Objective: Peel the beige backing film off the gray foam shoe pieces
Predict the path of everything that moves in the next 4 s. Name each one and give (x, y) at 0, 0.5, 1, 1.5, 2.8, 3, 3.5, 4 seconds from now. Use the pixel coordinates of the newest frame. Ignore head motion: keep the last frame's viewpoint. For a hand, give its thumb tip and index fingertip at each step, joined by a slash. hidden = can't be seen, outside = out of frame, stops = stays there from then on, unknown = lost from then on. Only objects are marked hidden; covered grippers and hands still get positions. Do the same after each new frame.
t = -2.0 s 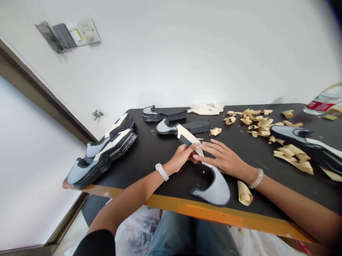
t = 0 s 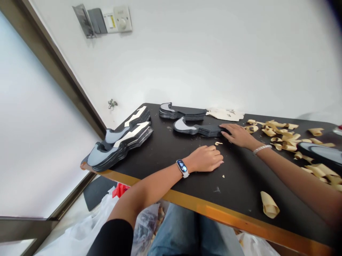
gray foam shoe piece: (199, 127) (199, 126) (202, 152) (206, 150) stops
white adhesive strip: hidden hidden hidden hidden (215, 127) (231, 132) (241, 133) (234, 145)
left hand: (224, 163)/(216, 161) (223, 159)/(218, 158) (219, 160)/(218, 154) (221, 161)/(220, 155) (223, 158)/(226, 147) (221, 156)/(225, 153) stops
right hand: (222, 133)/(219, 126) (222, 129)/(219, 120) (235, 141)/(229, 135) (237, 121)/(238, 119) (231, 151)/(231, 153) (227, 156)/(227, 157) (225, 159)/(225, 160) (225, 159)/(222, 157)

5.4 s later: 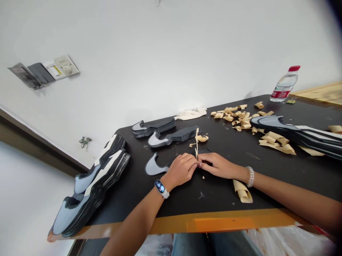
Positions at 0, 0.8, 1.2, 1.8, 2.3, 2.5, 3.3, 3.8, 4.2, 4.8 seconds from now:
white adhesive strip: (197, 146) (197, 143) (207, 152) (193, 167) (190, 169) (190, 173) (194, 163) (200, 162) (202, 164) (199, 165)
long beige backing film: hidden hidden (195, 161) (197, 173) (204, 190) (210, 206) (209, 242) stops
small beige backing film scrap: hidden hidden hidden hidden hidden hidden (206, 148) (204, 145) (199, 144) (194, 147)
left hand: (196, 165)/(197, 168) (196, 167)/(197, 169) (186, 160)/(190, 155) (175, 155)/(179, 148) (172, 154)/(177, 149) (171, 154)/(177, 149) (182, 158)/(190, 146) (190, 167)/(204, 158) (190, 166)/(207, 157) (189, 165)/(203, 160)
right hand: (200, 164)/(203, 168) (202, 166)/(205, 169) (202, 167)/(205, 170) (212, 186)/(215, 190) (229, 214)/(233, 210) (239, 240)/(241, 230) (203, 162)/(198, 154) (206, 152)/(201, 145) (207, 154)/(201, 151) (206, 156)/(198, 154)

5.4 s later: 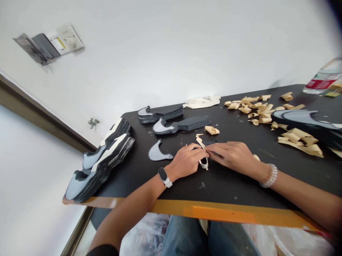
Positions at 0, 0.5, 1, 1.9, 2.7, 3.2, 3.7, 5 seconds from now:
white adhesive strip: (205, 161) (205, 160) (207, 162) (206, 158) (197, 149) (195, 147) stops
small beige backing film scrap: (200, 141) (201, 143) (203, 145) (220, 134) (234, 129) hidden hidden hidden
left hand: (196, 158)/(209, 158) (196, 157)/(211, 155) (197, 158)/(211, 157) (195, 156)/(213, 149) (196, 152)/(194, 147) (198, 152)/(192, 146) (195, 149)/(198, 144) (197, 151)/(206, 146)
right hand: (211, 153)/(206, 151) (214, 151)/(205, 148) (213, 152)/(208, 150) (233, 125)/(230, 127) (235, 122)/(231, 127) (211, 146)/(208, 141) (213, 143)/(211, 141) (213, 145)/(211, 143)

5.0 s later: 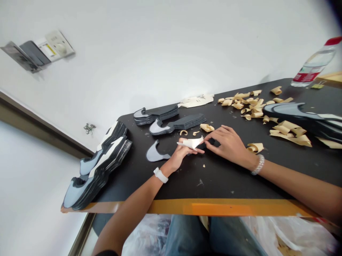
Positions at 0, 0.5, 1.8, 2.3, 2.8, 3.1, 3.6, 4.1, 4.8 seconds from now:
gray foam shoe piece: (172, 154) (172, 154) (172, 154) (182, 148) (184, 168) (193, 175) (223, 190) (210, 193) (206, 194)
white adhesive strip: (192, 143) (193, 143) (204, 129) (217, 121) (205, 160) (207, 167) (213, 168) (212, 172) (211, 171)
left hand: (193, 150)/(201, 143) (193, 150)/(192, 145) (204, 161)/(190, 129) (199, 151)/(196, 138) (202, 153)/(197, 145) (209, 147)/(207, 149) (212, 165)/(215, 155) (208, 164)/(209, 154) (205, 165)/(207, 156)
right hand: (208, 142)/(206, 141) (210, 140)/(211, 141) (218, 133)/(212, 129) (227, 120)/(230, 125) (214, 135)/(213, 139) (210, 139)/(211, 144) (209, 139)/(214, 146) (207, 150)/(210, 148) (207, 145)/(208, 147)

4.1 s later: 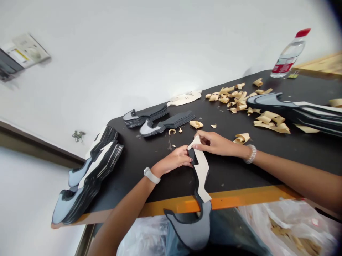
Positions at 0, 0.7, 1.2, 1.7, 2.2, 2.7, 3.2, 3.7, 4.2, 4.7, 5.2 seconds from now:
gray foam shoe piece: (199, 191) (195, 192) (193, 194) (193, 195) (193, 196) (192, 197) (192, 197) (193, 197) stops
white adhesive strip: (201, 169) (201, 168) (200, 169) (200, 170) (201, 171) (203, 172) (202, 172) (202, 173) (199, 173) (199, 173) (201, 176)
left hand: (197, 161)/(198, 151) (195, 162)/(197, 153) (195, 161)/(196, 154) (197, 157)/(200, 153) (196, 156)/(196, 155) (197, 157)/(197, 156) (197, 156)/(197, 156) (194, 151)/(195, 154) stops

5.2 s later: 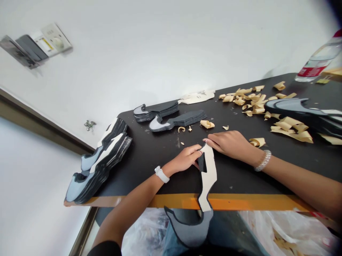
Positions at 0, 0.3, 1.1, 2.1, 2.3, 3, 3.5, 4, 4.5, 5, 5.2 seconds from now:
gray foam shoe piece: (203, 196) (204, 197) (205, 184) stops
white adhesive strip: (209, 176) (209, 178) (201, 163) (210, 159) (211, 160) (206, 166) (203, 165) stops
left hand: (206, 152)/(205, 155) (205, 152)/(204, 156) (192, 141)/(194, 145) (194, 143)/(195, 147) (195, 143)/(196, 148) (194, 143)/(194, 148) stops
right hand: (206, 141)/(215, 145) (206, 141)/(217, 146) (206, 153)/(199, 151) (212, 148)/(205, 150) (213, 148)/(204, 150) (208, 157)/(204, 159) (210, 162)/(205, 161) (209, 168)/(205, 160) (209, 171)/(204, 165) (210, 170)/(206, 168) (209, 171)/(206, 169)

